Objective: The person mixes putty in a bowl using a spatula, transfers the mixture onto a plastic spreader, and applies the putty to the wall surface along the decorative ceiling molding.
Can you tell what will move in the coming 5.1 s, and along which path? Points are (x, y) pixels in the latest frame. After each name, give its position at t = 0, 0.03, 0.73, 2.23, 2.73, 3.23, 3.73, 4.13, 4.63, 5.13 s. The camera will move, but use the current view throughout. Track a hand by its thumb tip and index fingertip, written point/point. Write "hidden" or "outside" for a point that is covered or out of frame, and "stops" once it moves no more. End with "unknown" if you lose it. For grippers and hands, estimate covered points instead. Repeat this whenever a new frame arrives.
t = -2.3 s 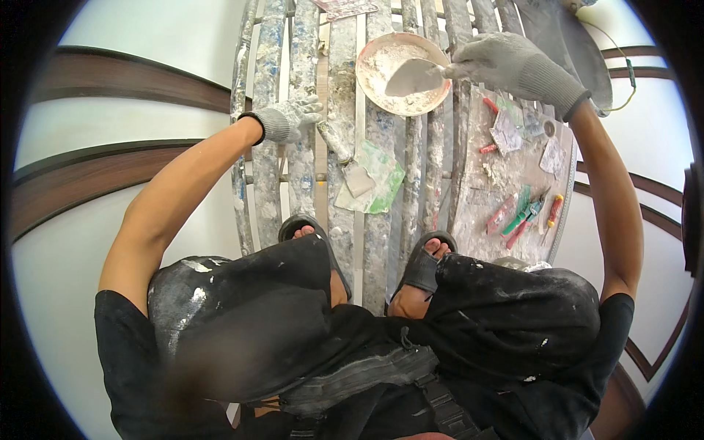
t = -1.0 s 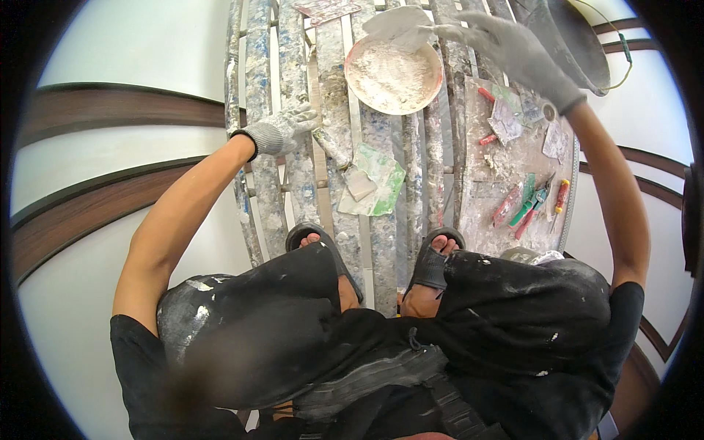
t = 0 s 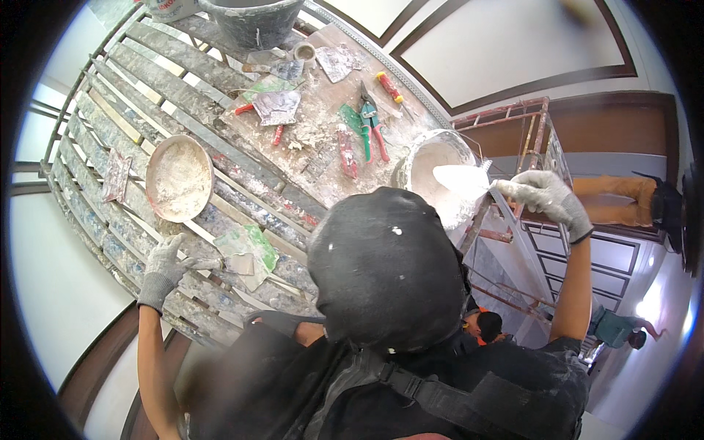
wide putty knife with plaster-crusted handle: (223, 263) (222, 264) (214, 267) (206, 221) (203, 238) (272, 173) (313, 188) stops
narrow scraper with wooden handle: (272, 68) (272, 68) (272, 68) (272, 68) (253, 68) (319, 98) (329, 194) (331, 200) (319, 191) (314, 190)
left hand: (191, 262)/(181, 235) (192, 263)/(181, 237) (203, 270)/(190, 264) (195, 241)/(204, 233) (200, 253)/(206, 250) (265, 187)/(271, 190) (309, 195)/(309, 196) (318, 198)/(314, 198) (310, 197)/(312, 198) (308, 197)/(307, 196)
right hand: (511, 187)/(512, 196) (503, 186)/(504, 195) (399, 183)/(393, 167) (234, 213)/(235, 204) (254, 69)/(250, 64) (299, 107)/(305, 95) (335, 209)/(328, 191) (342, 219)/(330, 197) (332, 210)/(318, 190) (326, 209)/(311, 190)

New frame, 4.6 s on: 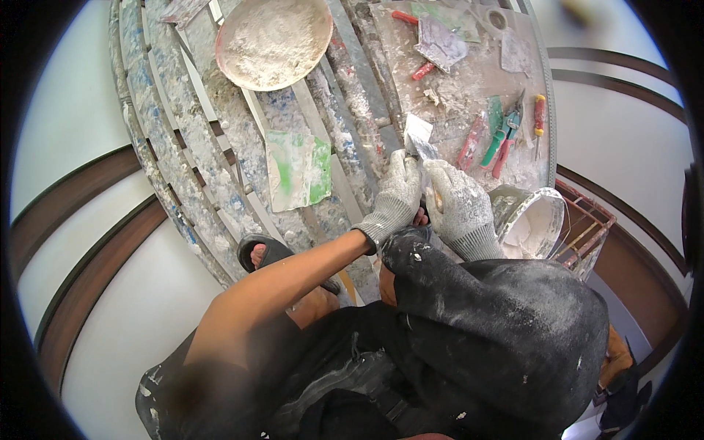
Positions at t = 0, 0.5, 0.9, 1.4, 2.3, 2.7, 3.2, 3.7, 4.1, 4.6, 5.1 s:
narrow scraper with wooden handle: (430, 163) (425, 158) (418, 160) (419, 168) (420, 164) (425, 154) (428, 150) (427, 162) (433, 170) (432, 146) (427, 147)
right hand: (431, 194)/(432, 164) (426, 188)/(426, 157) (423, 190)/(422, 162) (423, 190)/(423, 163) (429, 195)/(424, 171) (431, 184)/(427, 156) (429, 181)/(429, 154) (429, 191)/(432, 163) (434, 191)/(441, 157) (438, 175)/(438, 148) (430, 169)/(432, 142)

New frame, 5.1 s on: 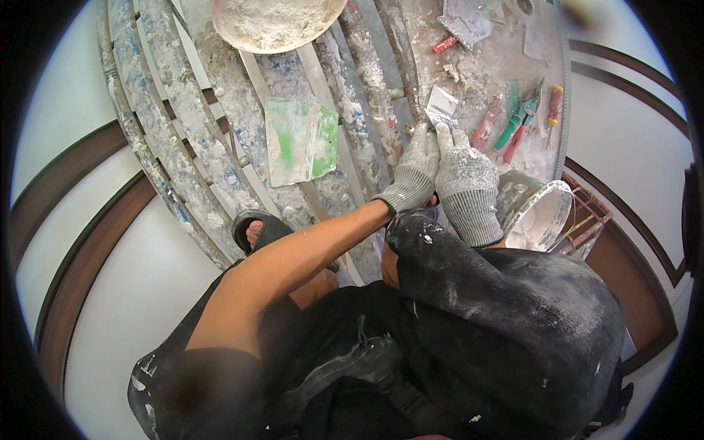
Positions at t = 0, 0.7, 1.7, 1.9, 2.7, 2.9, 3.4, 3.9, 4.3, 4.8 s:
narrow scraper with wooden handle: (442, 124) (444, 118) (443, 124) (445, 102) (443, 102) (446, 96) (447, 96) (446, 101) (446, 124) (443, 119)
left hand: (438, 138)/(424, 124) (436, 139)/(424, 121) (434, 143)/(431, 127) (435, 148)/(433, 128) (433, 145)/(429, 120) (434, 148)/(427, 120) (434, 152)/(431, 126) (438, 146)/(432, 124) (434, 143)/(425, 121) (433, 139)/(426, 120)
right hand: (444, 148)/(447, 120) (442, 136)/(448, 108) (439, 136)/(451, 108) (442, 134)/(452, 106) (443, 137)/(445, 107) (440, 134)/(446, 111) (442, 138)/(449, 115) (442, 135)/(447, 108) (440, 135)/(448, 113) (439, 144)/(447, 120)

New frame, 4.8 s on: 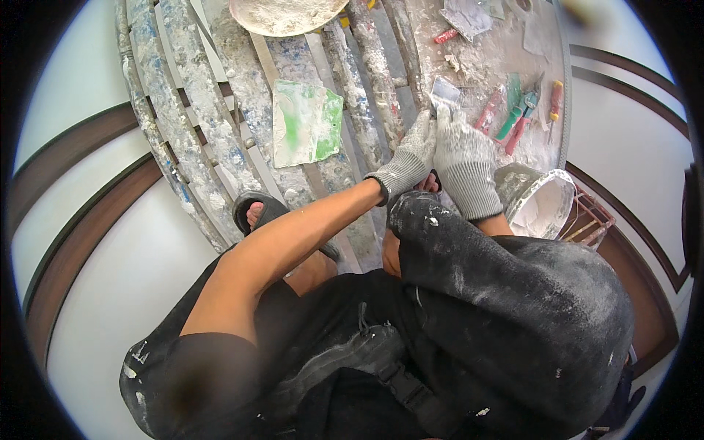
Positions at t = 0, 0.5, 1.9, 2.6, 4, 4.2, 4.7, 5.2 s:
narrow scraper with wooden handle: (445, 108) (441, 94) (456, 125) (440, 118) hidden hidden hidden hidden
left hand: (436, 130)/(430, 113) (436, 141)/(430, 114) (451, 125)/(442, 109) (438, 124)/(434, 115) (437, 119)/(436, 115) (440, 121)/(435, 114) (438, 122)/(436, 117) (435, 124)/(428, 115)
right hand: (441, 131)/(449, 109) (442, 133)/(447, 110) (467, 161)/(463, 131) (439, 147)/(439, 121) unknown

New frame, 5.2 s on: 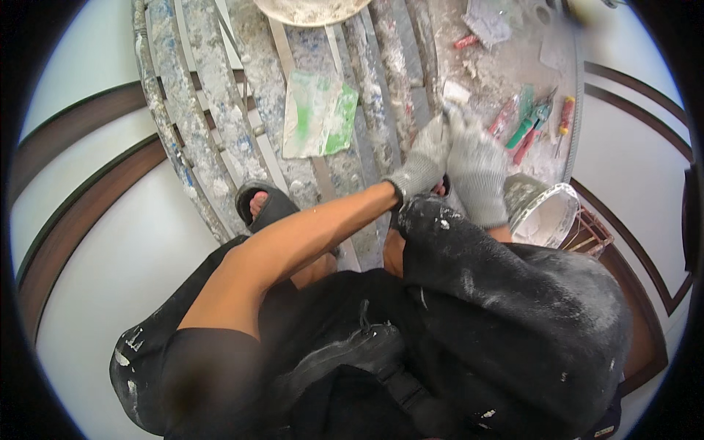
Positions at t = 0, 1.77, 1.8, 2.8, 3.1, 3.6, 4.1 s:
wide putty knife with plaster-crusted handle: (451, 104) (449, 115) (446, 111) (449, 108) (450, 105) (456, 119) (526, 122)
narrow scraper with wooden handle: hidden (459, 116) (456, 110) (462, 96) (463, 97) (517, 113) (529, 151)
left hand: (448, 129)/(441, 120) (456, 131)/(449, 106) (455, 133)/(448, 109) (455, 135)/(451, 122) (457, 142)/(452, 121) (456, 141)/(455, 136) (495, 169)/(513, 127)

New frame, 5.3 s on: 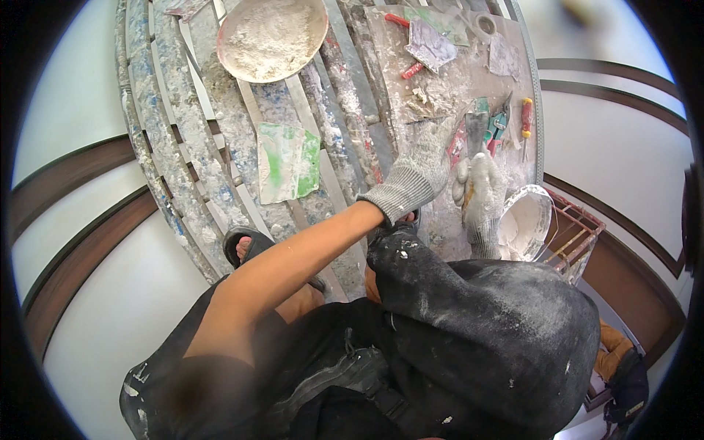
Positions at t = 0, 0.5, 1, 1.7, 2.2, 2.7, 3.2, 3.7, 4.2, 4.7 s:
wide putty knife with plaster-crusted handle: (466, 121) (459, 115) (438, 118) (440, 136) (432, 126) (439, 144) (430, 127) (267, 118) (188, 168) (213, 145)
narrow scraper with wooden handle: (474, 159) (466, 154) (468, 158) (513, 116) (460, 131) (469, 119) (511, 118) (478, 81) (457, 41) (459, 34)
left hand: (446, 157)/(448, 121) (447, 160)/(454, 125) (433, 142)/(427, 101) (429, 149)/(435, 119) (423, 123)/(440, 142) (435, 132)/(443, 154) (425, 122)/(440, 141) (268, 132)/(260, 153) (175, 177)/(196, 195) (208, 158)/(230, 162)
right hand: (488, 151)/(470, 167) (467, 159)/(470, 141) (473, 168)/(476, 138) (517, 129)/(516, 110) (478, 149)/(480, 122) (491, 146)/(495, 120) (497, 143)/(500, 113) (484, 102)/(485, 74) (467, 60)/(460, 48) (460, 54)/(466, 34)

